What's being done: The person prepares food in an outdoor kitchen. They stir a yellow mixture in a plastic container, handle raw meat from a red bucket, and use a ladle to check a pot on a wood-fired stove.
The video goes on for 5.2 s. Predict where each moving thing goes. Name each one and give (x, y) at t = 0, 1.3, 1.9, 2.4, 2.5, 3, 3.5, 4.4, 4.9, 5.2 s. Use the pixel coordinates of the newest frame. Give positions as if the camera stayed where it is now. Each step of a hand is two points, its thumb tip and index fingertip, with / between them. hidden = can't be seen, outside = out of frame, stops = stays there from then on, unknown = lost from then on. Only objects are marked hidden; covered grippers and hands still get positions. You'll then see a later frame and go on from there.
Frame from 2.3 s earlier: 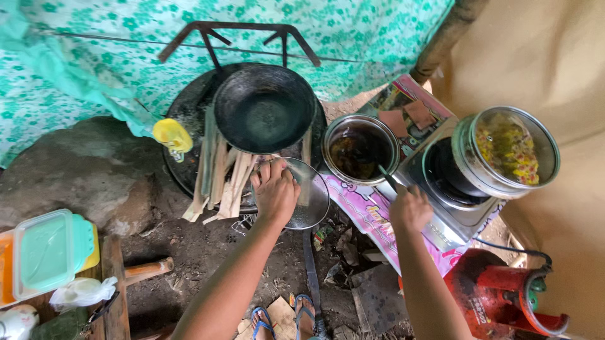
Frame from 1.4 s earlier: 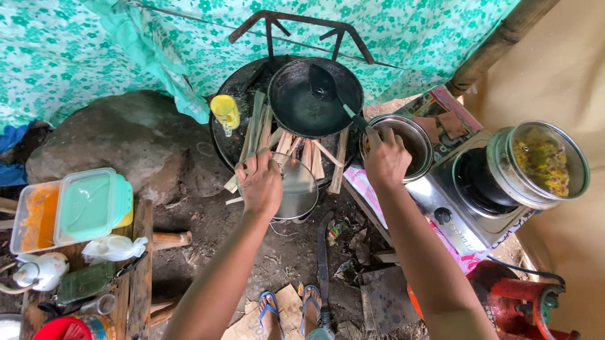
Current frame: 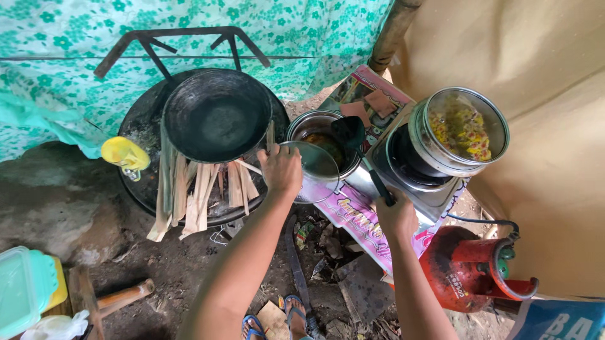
glass pot lid: (305, 173) (264, 225) (263, 234) (267, 232) (271, 233) (281, 237) (255, 243) outside outside outside
black spatula: (363, 159) (342, 165) (340, 170) (346, 168) (344, 174) (348, 160) (237, 171) (41, 337) outside outside
left hand: (297, 155)/(294, 158) (262, 206)/(254, 204) (269, 220)/(260, 223) (276, 221)/(269, 217) (278, 221)/(271, 218) (284, 221)/(292, 221) (255, 220)/(256, 217) outside outside outside
right hand: (379, 198)/(389, 188) (363, 191)/(360, 198) (354, 193)/(356, 190) (361, 201)/(360, 198) (362, 203)/(361, 200) (354, 213)/(363, 198) (284, 227)/(284, 209) outside outside (104, 326)/(91, 322)

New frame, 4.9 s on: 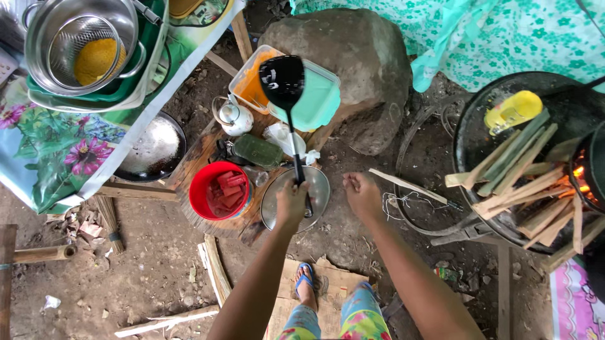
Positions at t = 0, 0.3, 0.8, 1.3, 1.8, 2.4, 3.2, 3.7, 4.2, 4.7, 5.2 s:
glass pot lid: (296, 198) (281, 182) (278, 164) (280, 168) (323, 174) (435, 225) (498, 237) (496, 235) (495, 228) stops
black spatula: (291, 130) (273, 122) (269, 126) (275, 128) (340, 125) (485, 178) (537, 179) (528, 173) (539, 167) (552, 158) (555, 166)
crumpled white plastic bag: (286, 141) (286, 141) (288, 135) (302, 143) (372, 159) (557, 263) outside (604, 276) outside outside outside
left hand: (307, 182)/(304, 181) (289, 168)/(289, 172) (281, 158)/(280, 163) (284, 161)/(286, 168) (332, 171)/(330, 174) (455, 222)/(446, 226) (515, 228)/(501, 229) (509, 222)/(500, 226) (515, 214)/(502, 218) (525, 208)/(510, 207) (526, 212)/(513, 212)
right hand: (344, 181)/(345, 175) (326, 158)/(323, 148) (306, 149)/(292, 143) (316, 151)/(308, 144) (372, 161)/(372, 152) (553, 262)/(549, 252) outside/(603, 289) (591, 285)/(585, 286) outside outside outside

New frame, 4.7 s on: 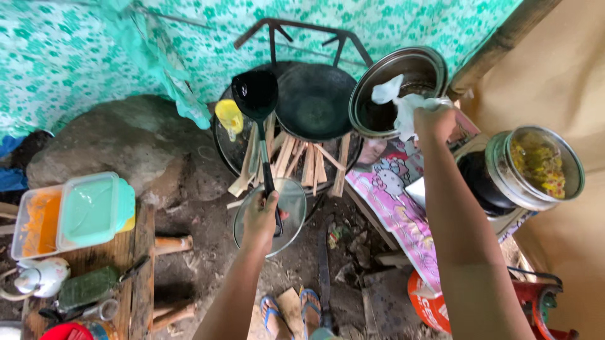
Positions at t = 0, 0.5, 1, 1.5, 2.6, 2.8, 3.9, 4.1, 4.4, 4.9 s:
glass pot lid: (270, 217) (274, 219) (274, 217) (273, 216) (279, 212) (279, 213) (279, 214) (278, 214) (280, 214) (282, 208)
black spatula: (262, 144) (270, 147) (270, 145) (268, 146) (273, 139) (273, 140) (274, 142) (273, 143) (274, 143) (275, 136)
steel pot with blackened outside: (399, 93) (381, 76) (373, 72) (355, 58) (343, 61) (343, 60) (344, 61) (343, 63) (344, 63) (349, 66)
crumpled white plastic bag: (405, 106) (381, 89) (364, 86) (350, 96) (360, 103) stops
left hand: (275, 192)/(274, 195) (279, 194)/(281, 197) (279, 191)/(282, 196) (278, 192)/(280, 194) (283, 183)/(285, 187) (284, 184)/(285, 187) (283, 185)/(286, 188) (283, 187)/(287, 190) (285, 186)/(288, 190) (286, 179)/(291, 185)
right hand: (422, 112)/(425, 113) (392, 89)/(403, 89) (374, 86)/(385, 84) (358, 95)/(367, 86) (371, 103)/(377, 98) (372, 101)/(376, 97) (369, 102)/(377, 98) (368, 102)/(378, 98) (369, 102)/(378, 99) (368, 107)/(378, 104)

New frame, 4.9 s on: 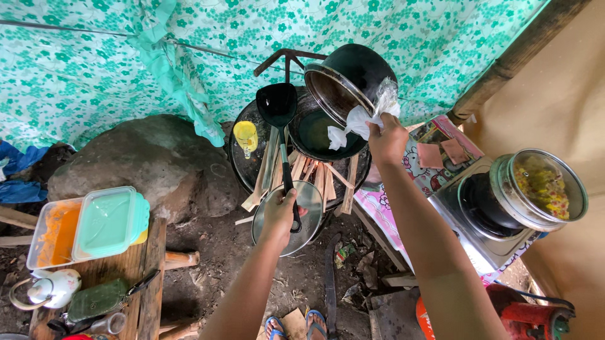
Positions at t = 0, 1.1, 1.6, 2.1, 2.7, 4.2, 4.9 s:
glass pot lid: (288, 218) (296, 215) (329, 224) (340, 234) (351, 231) (362, 212) (383, 171)
black spatula: (283, 149) (305, 146) (340, 156) (359, 173) (377, 177) (413, 199) (413, 199)
steel pot with blackened outside: (351, 85) (409, 111) (422, 164) (402, 170) (406, 165) stops
crumpled white plastic bag: (363, 120) (417, 136) (422, 186) (396, 192) (396, 210) (411, 236) (413, 236)
left hand: (293, 190)/(297, 195) (308, 190)/(311, 196) (337, 202)/(337, 207) (348, 223)/(348, 226) (360, 222)/(360, 228) (371, 200)/(366, 192) (389, 160)/(397, 152)
right hand: (370, 122)/(379, 119) (423, 147)/(427, 146) (426, 196)/(429, 201) (400, 201)/(401, 205) (400, 218)/(403, 213) (417, 238)/(418, 233) (417, 239)/(420, 237)

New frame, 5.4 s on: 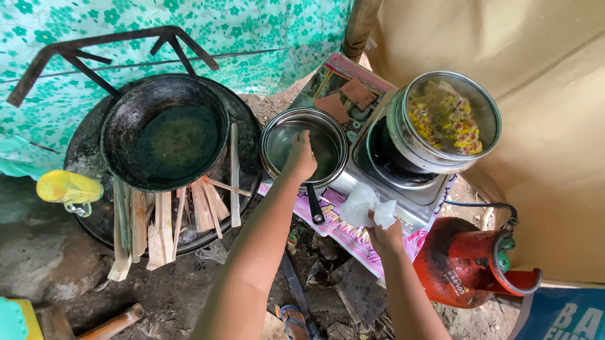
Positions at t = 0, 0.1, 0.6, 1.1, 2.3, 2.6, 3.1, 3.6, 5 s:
crumpled white plastic bag: (366, 207) (365, 209) (366, 209) (365, 227) (312, 233) (300, 236) (318, 228) (299, 232) outside
left hand: (311, 152)/(307, 130) (312, 154)/(310, 131) (320, 170)/(318, 148) (356, 211)/(357, 197) (313, 246)/(309, 240) (298, 253)/(293, 247) (314, 252)/(309, 246) (283, 269)/(277, 261) outside
right hand: (371, 211)/(374, 205) (371, 213)/(374, 206) (375, 216)/(381, 207) (374, 234)/(381, 221) (372, 210)/(375, 214) (317, 260)/(325, 242) (328, 244)/(334, 229) (303, 252)/(309, 241) outside

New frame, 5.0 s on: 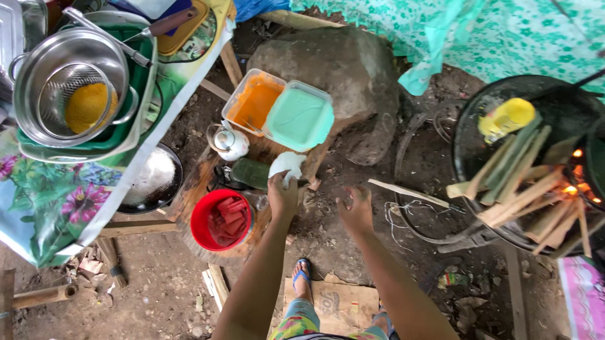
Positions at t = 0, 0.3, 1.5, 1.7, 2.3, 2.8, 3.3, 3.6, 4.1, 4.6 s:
crumpled white plastic bag: (286, 167) (254, 153) (278, 145) stops
plastic container of orange batter: (253, 102) (253, 102) (253, 102) (253, 102) (259, 109) (261, 107) (255, 103) (244, 111) (233, 114) (247, 113)
translucent mint-green container lid: (299, 115) (299, 115) (299, 115) (296, 103) (297, 113) (303, 117) (305, 115) (305, 115) (306, 115) (300, 102)
left hand: (293, 177)/(289, 173) (262, 157)/(257, 153) (252, 142)/(251, 141) (254, 139)/(254, 139) (258, 140)/(253, 143) (259, 136)/(256, 141) (248, 136)/(241, 139) (232, 142)/(224, 143) (219, 151)/(212, 153) (243, 153)/(238, 156)
right hand: (338, 199)/(346, 188) (318, 182)/(323, 172) (298, 135)/(303, 131) (295, 124)/(299, 121) (292, 112)/(296, 107) (309, 123)/(314, 114) (316, 125)/(315, 115) (325, 128)/(315, 113) (323, 125)/(315, 114) (280, 115)/(293, 110)

